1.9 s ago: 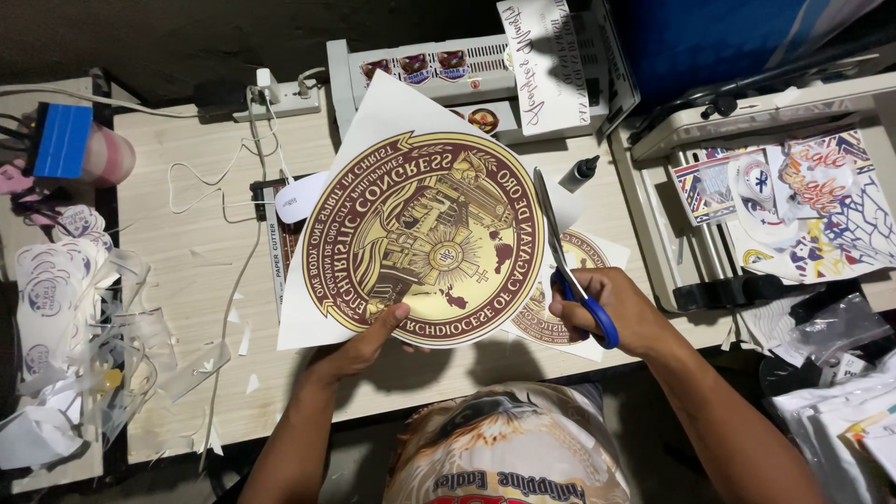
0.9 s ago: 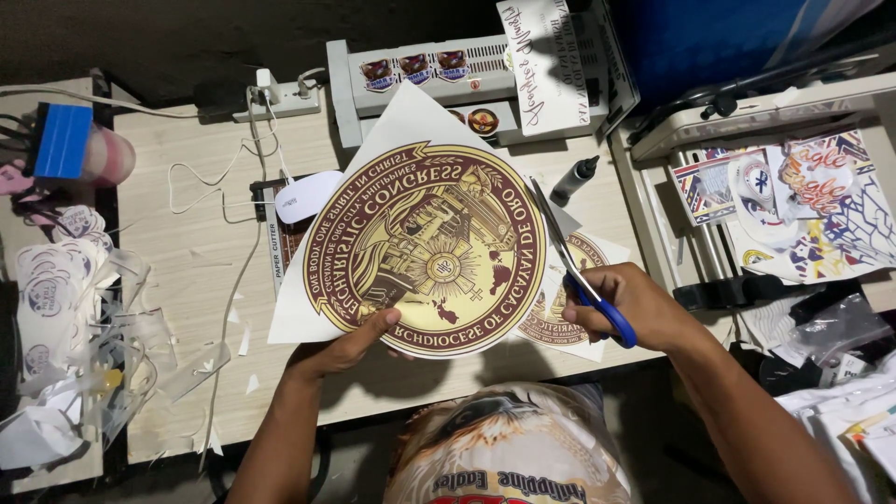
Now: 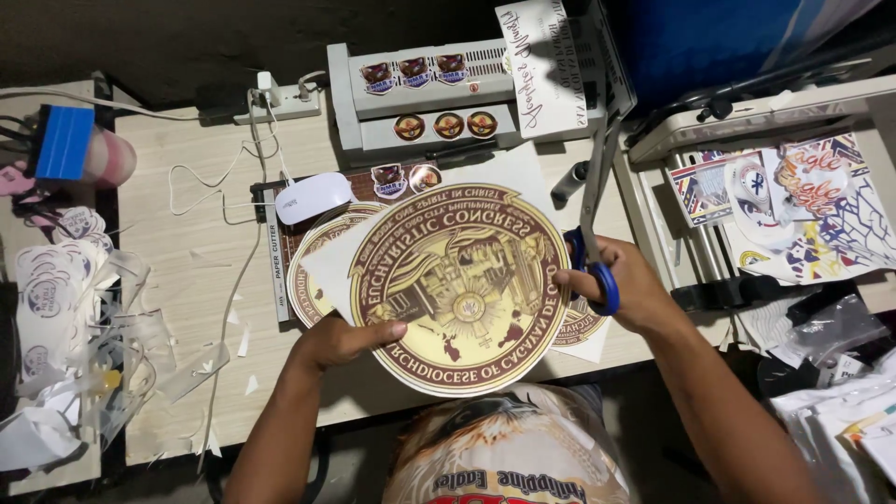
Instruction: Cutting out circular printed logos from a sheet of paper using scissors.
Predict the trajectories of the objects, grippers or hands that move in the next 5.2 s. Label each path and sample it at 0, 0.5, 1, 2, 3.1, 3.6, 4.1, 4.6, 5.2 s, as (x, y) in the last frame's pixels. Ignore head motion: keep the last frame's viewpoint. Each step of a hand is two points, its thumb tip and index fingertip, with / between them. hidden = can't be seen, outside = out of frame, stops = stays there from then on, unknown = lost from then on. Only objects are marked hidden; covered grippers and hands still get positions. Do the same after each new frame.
blue-handled scissors: (589, 245) (580, 242) (541, 280) (549, 276) (560, 274) (571, 277) (574, 272) stops
paper sheet with round maroon and gold logo: (459, 287) (451, 223) (422, 213) (420, 213) (433, 221) (430, 228) (440, 237) (433, 241) (439, 251)
left hand: (395, 332)/(402, 303) (426, 307)/(431, 313) (401, 294)/(407, 284) (400, 298)/(408, 288) (396, 296)/(404, 287) (386, 294)/(393, 279) (388, 299)/(394, 286) (381, 295)/(390, 283) (381, 301)/(390, 289)
right hand: (557, 278)/(557, 265) (541, 262)/(541, 257) (522, 316)/(525, 315) (532, 308)/(542, 319) (545, 306)/(553, 316) (558, 315)/(569, 324) (560, 309)/(568, 314) (573, 310)/(588, 318) (568, 308)/(582, 313)

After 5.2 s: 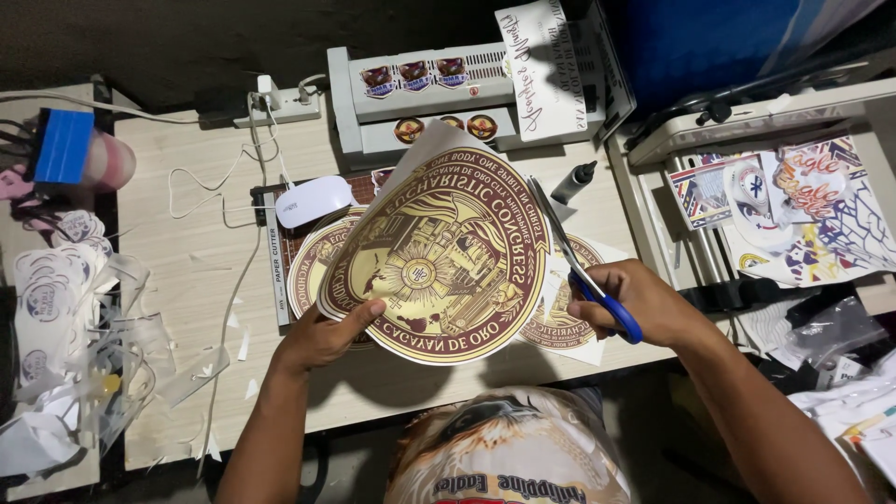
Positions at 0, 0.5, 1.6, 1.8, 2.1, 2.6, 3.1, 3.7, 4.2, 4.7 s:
blue-handled scissors: (577, 270) (583, 273) (582, 273) (592, 249) (587, 239) (589, 233) (564, 254) (524, 287) stops
paper sheet with round maroon and gold logo: (437, 252) (438, 256) (431, 267) (446, 291) (461, 297) (444, 225) (434, 236) (414, 215) (420, 222) (423, 224)
left hand: (379, 302)/(389, 290) (376, 300)/(389, 285) (369, 306)/(381, 284) (374, 313)/(387, 293) (349, 290)/(391, 272) (427, 299)/(444, 296) (405, 283)/(418, 272) (398, 282)/(420, 299) (402, 297)/(420, 309) (403, 299)/(422, 295)
right hand: (566, 308)/(581, 313) (576, 310)/(595, 317) (579, 316)/(587, 317) (573, 297)/(566, 281) (549, 270)/(554, 270) (555, 253)/(555, 248) (540, 271)/(528, 267) (505, 317)/(505, 319) (504, 310)/(508, 318) (508, 310)/(513, 323)

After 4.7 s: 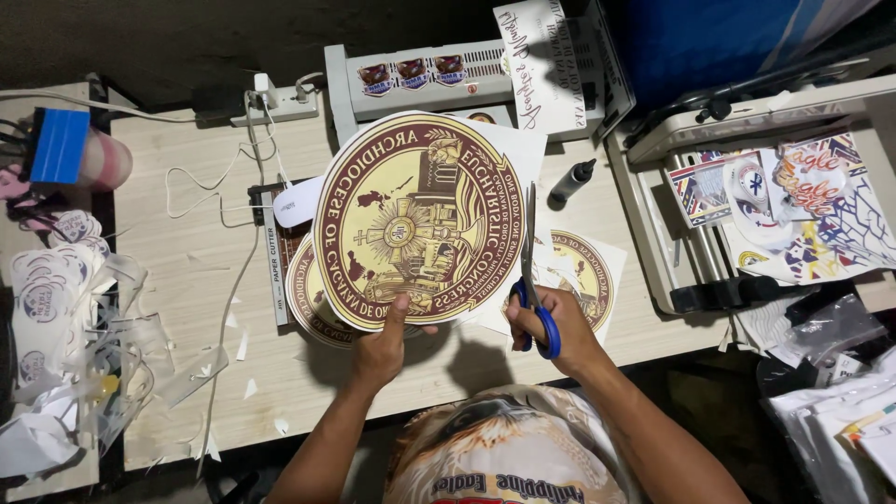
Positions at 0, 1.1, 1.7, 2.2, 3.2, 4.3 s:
blue-handled scissors: (528, 280) (545, 276) (552, 275) (557, 274) (575, 273) (583, 269)
paper sheet with round maroon and gold logo: (421, 221) (424, 221) (421, 222) (425, 227) (426, 238) (435, 250)
left hand: (402, 297)/(421, 293) (393, 291)/(407, 284) (387, 289)/(402, 289) (380, 290)/(391, 279) (375, 294)/(388, 285) (382, 299)/(393, 286)
right hand: (507, 308)/(513, 321) (525, 307)/(532, 317) (536, 307)/(545, 316) (544, 312)/(552, 317) (564, 313)/(578, 318) (573, 305)/(590, 313)

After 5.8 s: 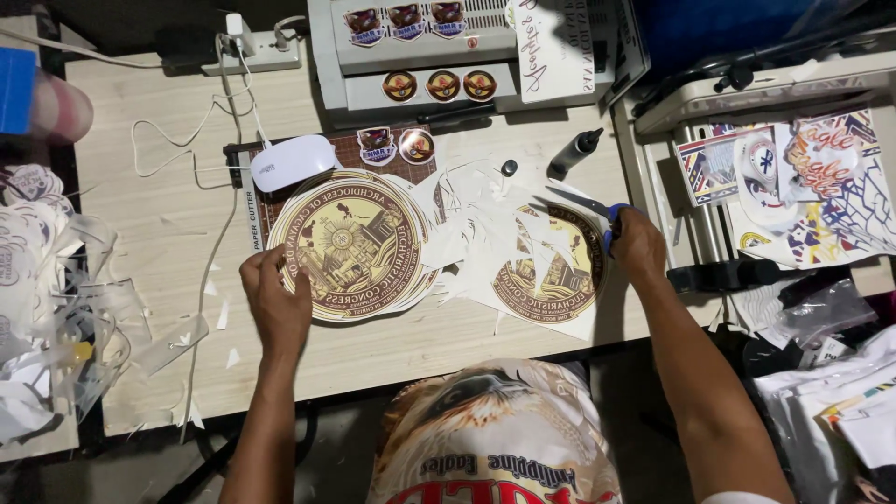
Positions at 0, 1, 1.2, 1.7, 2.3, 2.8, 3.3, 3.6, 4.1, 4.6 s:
blue-handled scissors: (599, 210) (608, 213) (614, 209) (731, 198) (689, 174) (574, 261) (526, 284) (526, 285) (529, 283) (540, 279)
paper sheet with round maroon and gold logo: (546, 262) (553, 261) (560, 258) (624, 247) (500, 232) (399, 212) (400, 222) stops
left hand: (305, 272)/(282, 246) (403, 281)/(396, 258) (406, 285)/(401, 260) (429, 285)/(426, 262) (454, 314)/(475, 275) (422, 286)/(435, 287) (422, 297)/(440, 312) (426, 299)/(441, 303) (430, 304)/(445, 307) (420, 297)/(436, 295)
right hand: (618, 231)/(622, 222) (623, 240)/(628, 230) (630, 239)/(636, 229) (718, 222)/(718, 200) (638, 208)/(642, 201) (541, 279)/(547, 264) (498, 324)/(502, 316) (501, 321)/(506, 320) (504, 314)/(510, 323) (521, 314)/(527, 325)

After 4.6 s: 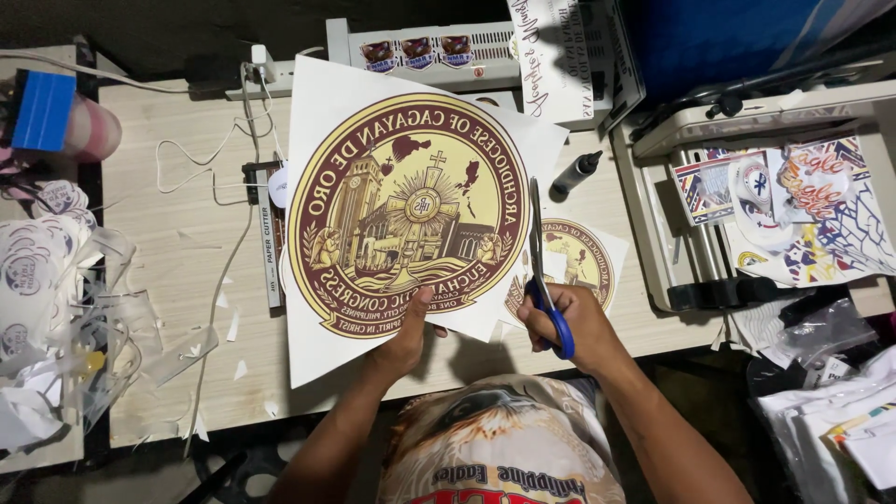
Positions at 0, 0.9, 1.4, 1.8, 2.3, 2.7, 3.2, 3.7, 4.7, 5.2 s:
blue-handled scissors: (539, 277) (552, 273) (565, 277) (563, 271) (571, 275) (573, 274) (576, 273) (585, 275) (584, 230) (541, 282)
paper sheet with round maroon and gold logo: (412, 214) (425, 215) (419, 209) (430, 223) (423, 223) (429, 234) (427, 234) (427, 237) (460, 223) (425, 212)
left hand: (427, 289)/(442, 289) (427, 296)/(441, 302) (418, 291)/(426, 299) (413, 304)/(426, 301) (406, 304)/(417, 297) (404, 307)/(410, 289) (401, 310)/(408, 293) (389, 306)/(397, 281) (450, 303)/(456, 287) (424, 287)/(441, 289)
right hand: (521, 310)/(528, 322) (534, 306)/(536, 313) (546, 310)/(559, 320) (546, 307)/(551, 310) (556, 308)/(571, 321) (558, 316)/(567, 321) (561, 309)/(577, 323) (573, 314)/(592, 322) (543, 250)/(545, 243) (518, 316)/(519, 312)

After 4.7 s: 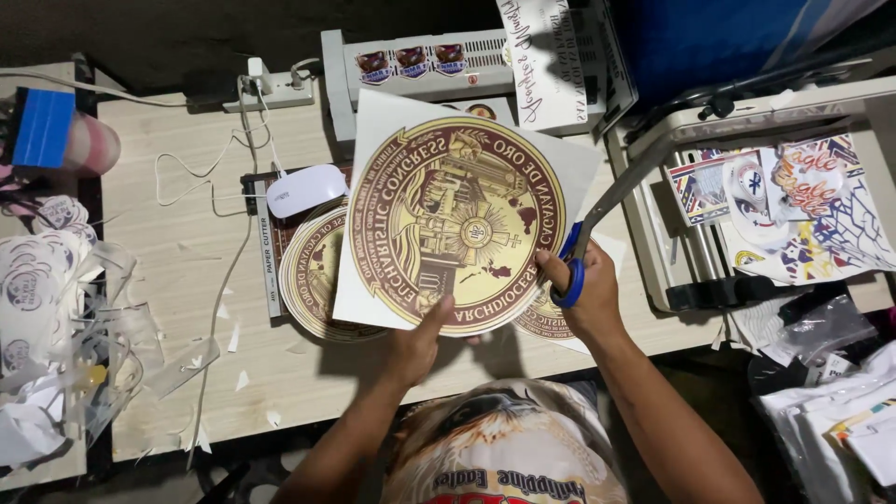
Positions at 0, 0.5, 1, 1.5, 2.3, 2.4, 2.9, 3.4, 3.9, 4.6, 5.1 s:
blue-handled scissors: (582, 232) (541, 284) (542, 284) (546, 284) (558, 275) (560, 273) (569, 274) (579, 275) (581, 269) (587, 269) (592, 272)
paper sheet with round maroon and gold logo: (459, 227) (424, 217) (426, 219) (425, 217) (430, 221) (430, 221) (429, 221) (433, 227) (432, 227) (433, 238) (431, 240)
left hand: (450, 306)/(456, 291) (424, 291)/(441, 293) (431, 294)/(441, 291) (427, 295)/(436, 289) (418, 298)/(429, 294) (419, 298)/(428, 295) (416, 297)/(427, 295) (409, 296)/(421, 304) (405, 298)/(419, 299) (393, 303)/(403, 297) (387, 298)/(398, 284)
right hand: (542, 252)/(543, 245) (518, 319)/(519, 314) (518, 313)/(523, 321) (524, 310)/(531, 324) (538, 310)/(547, 317) (539, 308)/(547, 314) (553, 305)/(561, 315) (562, 314)/(574, 321) (564, 307)/(576, 314) (575, 313)/(586, 311) (582, 311)/(599, 319)

